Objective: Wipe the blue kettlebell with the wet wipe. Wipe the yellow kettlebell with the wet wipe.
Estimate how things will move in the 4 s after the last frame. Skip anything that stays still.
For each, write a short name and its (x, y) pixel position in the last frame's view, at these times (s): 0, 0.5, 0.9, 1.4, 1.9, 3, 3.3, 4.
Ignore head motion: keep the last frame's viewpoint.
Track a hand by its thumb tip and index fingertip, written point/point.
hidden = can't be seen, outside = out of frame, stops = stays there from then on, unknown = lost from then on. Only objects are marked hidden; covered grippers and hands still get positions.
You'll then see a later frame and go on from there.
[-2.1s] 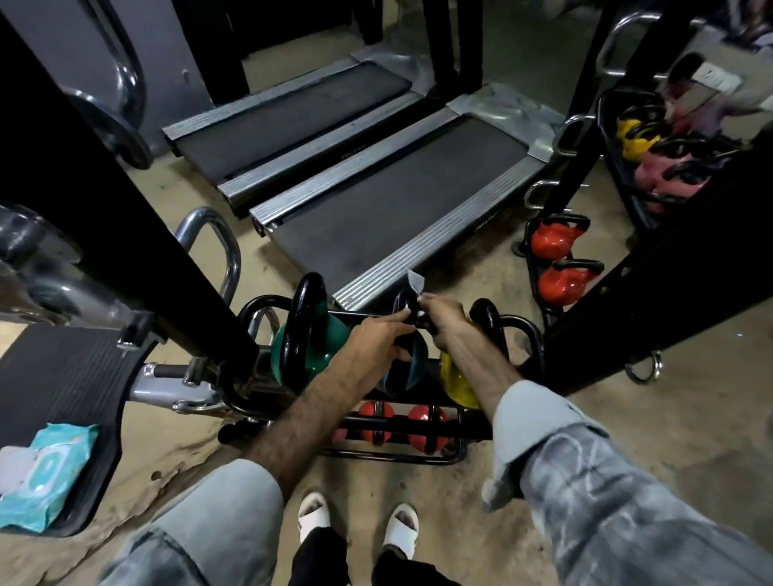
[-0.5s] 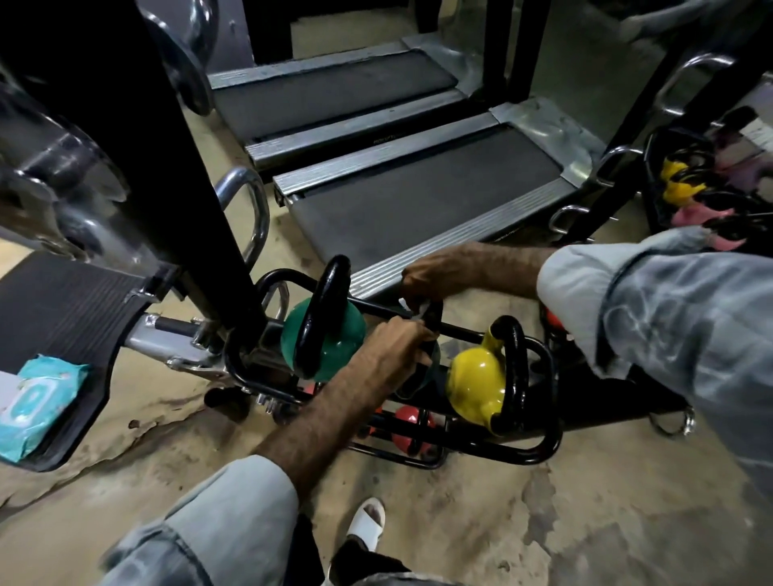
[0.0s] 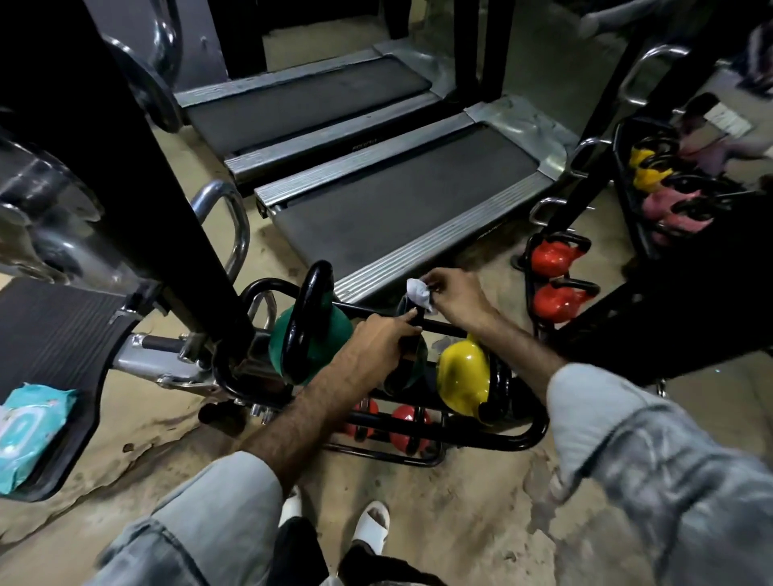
white wet wipe: (418, 294) (399, 303) (428, 311) (538, 375) (497, 424) (494, 423) (500, 409) (488, 419)
left hand: (401, 345)/(426, 323) (402, 348)/(411, 318) (409, 348)/(422, 321) (451, 356)/(458, 345) (499, 375)/(501, 351) (509, 375)/(505, 345) stops
right hand: (423, 298)/(418, 293) (424, 348)/(418, 331) (420, 308)/(411, 328) (550, 382)/(552, 369) (509, 429)/(507, 423) (498, 434)/(502, 427) (491, 414)/(515, 412) (481, 419)/(510, 407)

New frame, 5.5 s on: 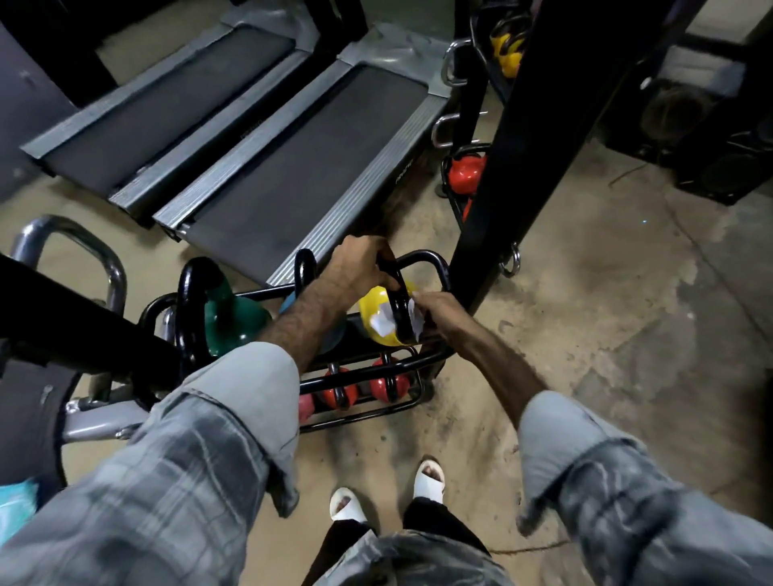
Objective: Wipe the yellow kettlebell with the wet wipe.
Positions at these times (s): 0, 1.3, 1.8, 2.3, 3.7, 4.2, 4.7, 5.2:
white wet wipe: (389, 319) hidden (398, 327) (401, 338) (414, 292) (404, 267) (391, 240) (377, 237)
left hand: (400, 293)/(394, 268) (369, 266)/(388, 262) (367, 260)/(387, 254) (367, 255)/(390, 251) (405, 292)/(391, 272) (402, 295)/(385, 258) (398, 284)/(388, 265) (398, 280)/(385, 253)

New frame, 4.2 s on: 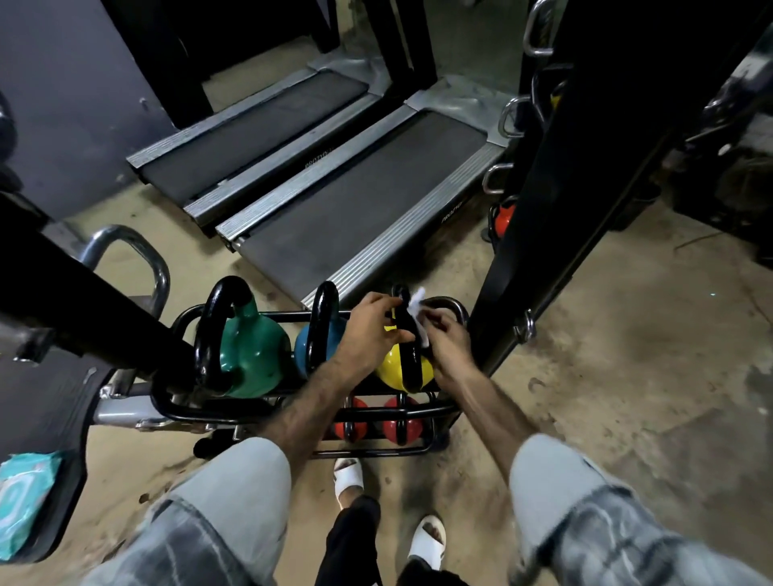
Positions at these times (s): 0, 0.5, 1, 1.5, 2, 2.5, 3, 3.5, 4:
white wet wipe: (418, 312) (410, 283) (398, 278) (397, 285) (398, 300) (396, 299) (393, 297) (418, 294) (413, 294)
left hand: (410, 340)/(400, 301) (408, 329)/(402, 308) (409, 325)/(401, 296) (407, 323)/(396, 302) (408, 321)/(394, 316) (407, 320)/(392, 315) (403, 318)/(390, 317) (406, 325)/(409, 303) (407, 323)/(412, 301)
right hand: (414, 316)/(412, 311) (405, 285)/(406, 289) (391, 278)/(393, 285) (400, 287)/(397, 282) (390, 290)/(387, 290) (380, 291)/(378, 284) (380, 297)/(376, 299) (406, 300)/(404, 302) (405, 314)/(396, 301)

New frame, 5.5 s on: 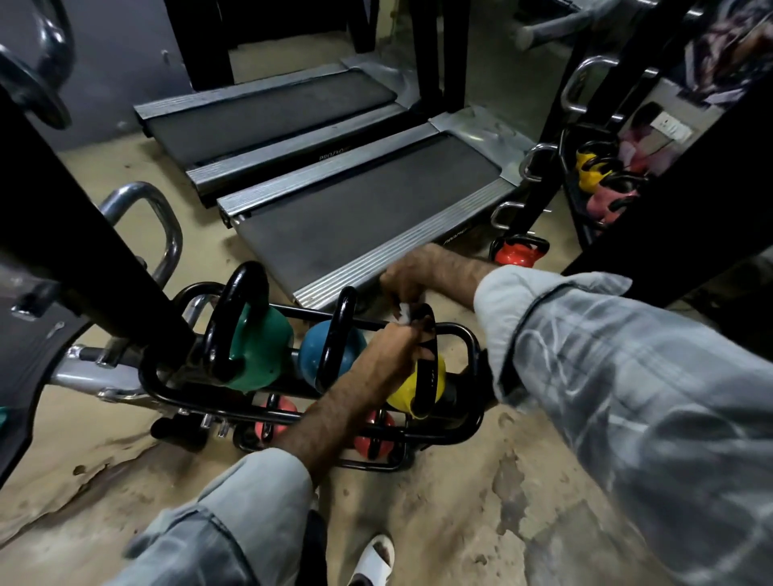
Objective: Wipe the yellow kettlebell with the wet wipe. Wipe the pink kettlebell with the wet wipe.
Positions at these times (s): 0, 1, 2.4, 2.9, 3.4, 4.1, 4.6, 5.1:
white wet wipe: (403, 314) (421, 415) (266, 447) (266, 441) (255, 446) (255, 450) (267, 426) (276, 406)
left hand: (425, 351)/(432, 331) (388, 372)/(404, 361) (264, 424)/(269, 412) (257, 418)/(267, 410) (255, 415)/(265, 404) (248, 415)/(261, 401) (259, 434)/(261, 425) (268, 437)/(263, 423)
right hand: (402, 305)/(398, 295) (426, 425)/(427, 415) (270, 453)/(268, 446) (274, 442)/(270, 436) (256, 446)/(257, 439) (254, 445)/(264, 442) (270, 426)/(267, 424) (275, 410)/(275, 407)

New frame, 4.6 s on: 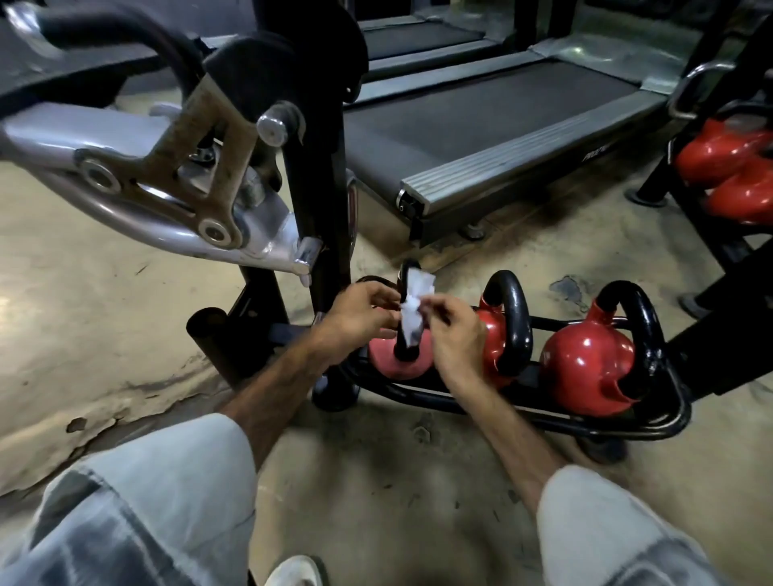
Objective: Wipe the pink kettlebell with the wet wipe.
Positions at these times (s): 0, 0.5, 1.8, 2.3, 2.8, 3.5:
white wet wipe: (415, 304) (424, 277) (409, 302) (410, 305) (410, 308) (425, 280)
left hand: (400, 318)/(401, 303) (417, 327)/(404, 300) (416, 317)/(392, 312) (417, 318)/(389, 316) (412, 317)/(386, 313) (414, 313)/(410, 284)
right hand: (419, 307)/(416, 298) (420, 286)/(421, 279) (403, 289)/(390, 293) unknown

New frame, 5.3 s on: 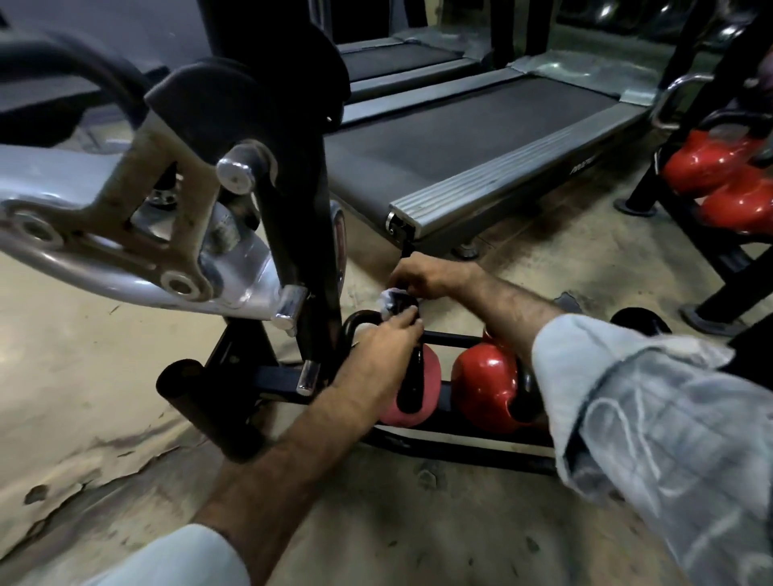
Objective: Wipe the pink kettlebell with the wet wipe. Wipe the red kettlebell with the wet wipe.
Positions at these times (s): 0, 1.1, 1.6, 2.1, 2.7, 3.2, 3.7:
white wet wipe: (391, 302) (384, 307) (423, 301) (553, 330) (535, 417) (546, 395) (518, 415)
left hand: (414, 338)/(420, 312) (409, 347)/(418, 343) (407, 337)/(411, 322) (465, 321)/(466, 310) (526, 360)/(534, 335) (527, 359)/(535, 328) (518, 346)/(534, 329)
right hand: (410, 292)/(400, 297) (394, 296)/(387, 301) (406, 326)/(409, 315) (560, 349)/(576, 313) (550, 418)/(548, 410) (557, 395)/(555, 384) (539, 425)/(528, 418)

